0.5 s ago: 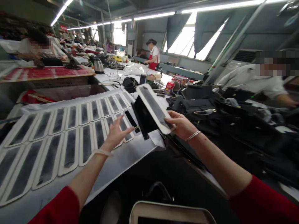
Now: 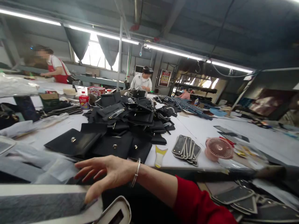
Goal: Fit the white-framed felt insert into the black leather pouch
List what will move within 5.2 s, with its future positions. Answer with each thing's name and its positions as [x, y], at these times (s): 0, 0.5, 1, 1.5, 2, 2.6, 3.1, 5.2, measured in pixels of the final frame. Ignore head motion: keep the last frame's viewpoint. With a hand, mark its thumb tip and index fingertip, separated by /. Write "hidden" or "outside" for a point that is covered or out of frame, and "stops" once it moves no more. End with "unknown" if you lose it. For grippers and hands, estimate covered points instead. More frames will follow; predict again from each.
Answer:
white-framed grey felt insert: [44, 205] [70, 195] [80, 207] outside outside outside outside outside
black leather pouch with cream rim: [116, 212] [116, 212] [116, 212] outside outside outside outside outside
right hand: [82, 219]/[70, 169] outside/[88, 170] outside/[83, 190] outside/[81, 211] outside outside outside [117, 200]/[113, 215]

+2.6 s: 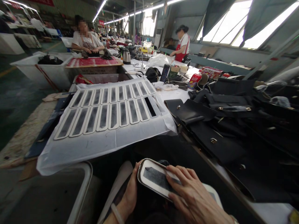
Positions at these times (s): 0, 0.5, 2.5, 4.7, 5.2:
white-framed grey felt insert: [178, 187] [176, 185] [184, 181] hidden [177, 184]
black leather pouch with cream rim: [173, 197] [174, 198] [149, 174] hidden [144, 186]
left hand: [138, 163]/[146, 161] [137, 164]/[146, 161] [206, 201]/[209, 202] unknown
right hand: [172, 193]/[164, 180] [164, 187]/[151, 173] [196, 183]/[188, 187] unknown

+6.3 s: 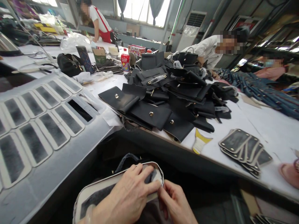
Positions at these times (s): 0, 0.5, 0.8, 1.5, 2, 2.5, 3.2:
white-framed grey felt insert: [119, 194] [119, 191] [119, 192] [123, 189] [126, 187] [125, 186] [139, 184]
black leather pouch with cream rim: [121, 188] [120, 187] [121, 187] [130, 198] [133, 196] [132, 197] [143, 191]
left hand: [149, 195]/[159, 188] [148, 184]/[156, 181] [150, 178]/[157, 180] [152, 162]/[160, 167] stops
right hand: [156, 184]/[160, 199] [163, 183]/[164, 189] [158, 174]/[159, 173] [157, 171]/[158, 181] [156, 171]/[155, 179] [156, 174]/[155, 173] [158, 174]/[155, 167]

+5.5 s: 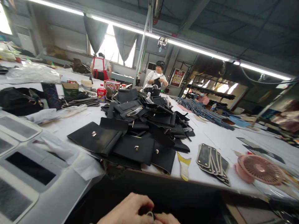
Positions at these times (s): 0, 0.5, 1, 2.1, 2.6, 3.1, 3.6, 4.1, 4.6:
black leather pouch with cream rim: [149, 217] outside outside outside outside outside outside outside outside

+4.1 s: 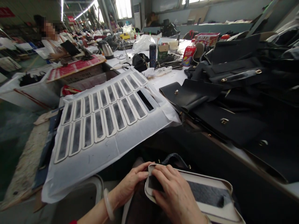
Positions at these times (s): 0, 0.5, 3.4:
black leather pouch with cream rim: [189, 188] [190, 188] [178, 172]
left hand: [150, 174]/[156, 164] [147, 172]/[153, 165] [197, 183]/[210, 178]
right hand: [160, 190]/[149, 175] [159, 190]/[149, 173] [179, 155]/[179, 158]

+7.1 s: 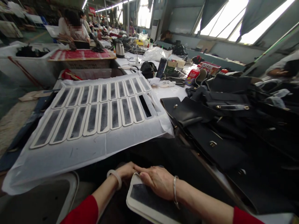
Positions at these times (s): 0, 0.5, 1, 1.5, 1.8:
white-framed grey felt insert: [161, 202] [170, 206] [163, 206] [167, 207] [167, 207]
black leather pouch with cream rim: [156, 210] [166, 190] [159, 194] [160, 213] [160, 215]
right hand: [141, 175]/[134, 169] [179, 192]/[167, 180] [164, 185]/[156, 174] [157, 180]/[150, 173] [148, 174]/[142, 169]

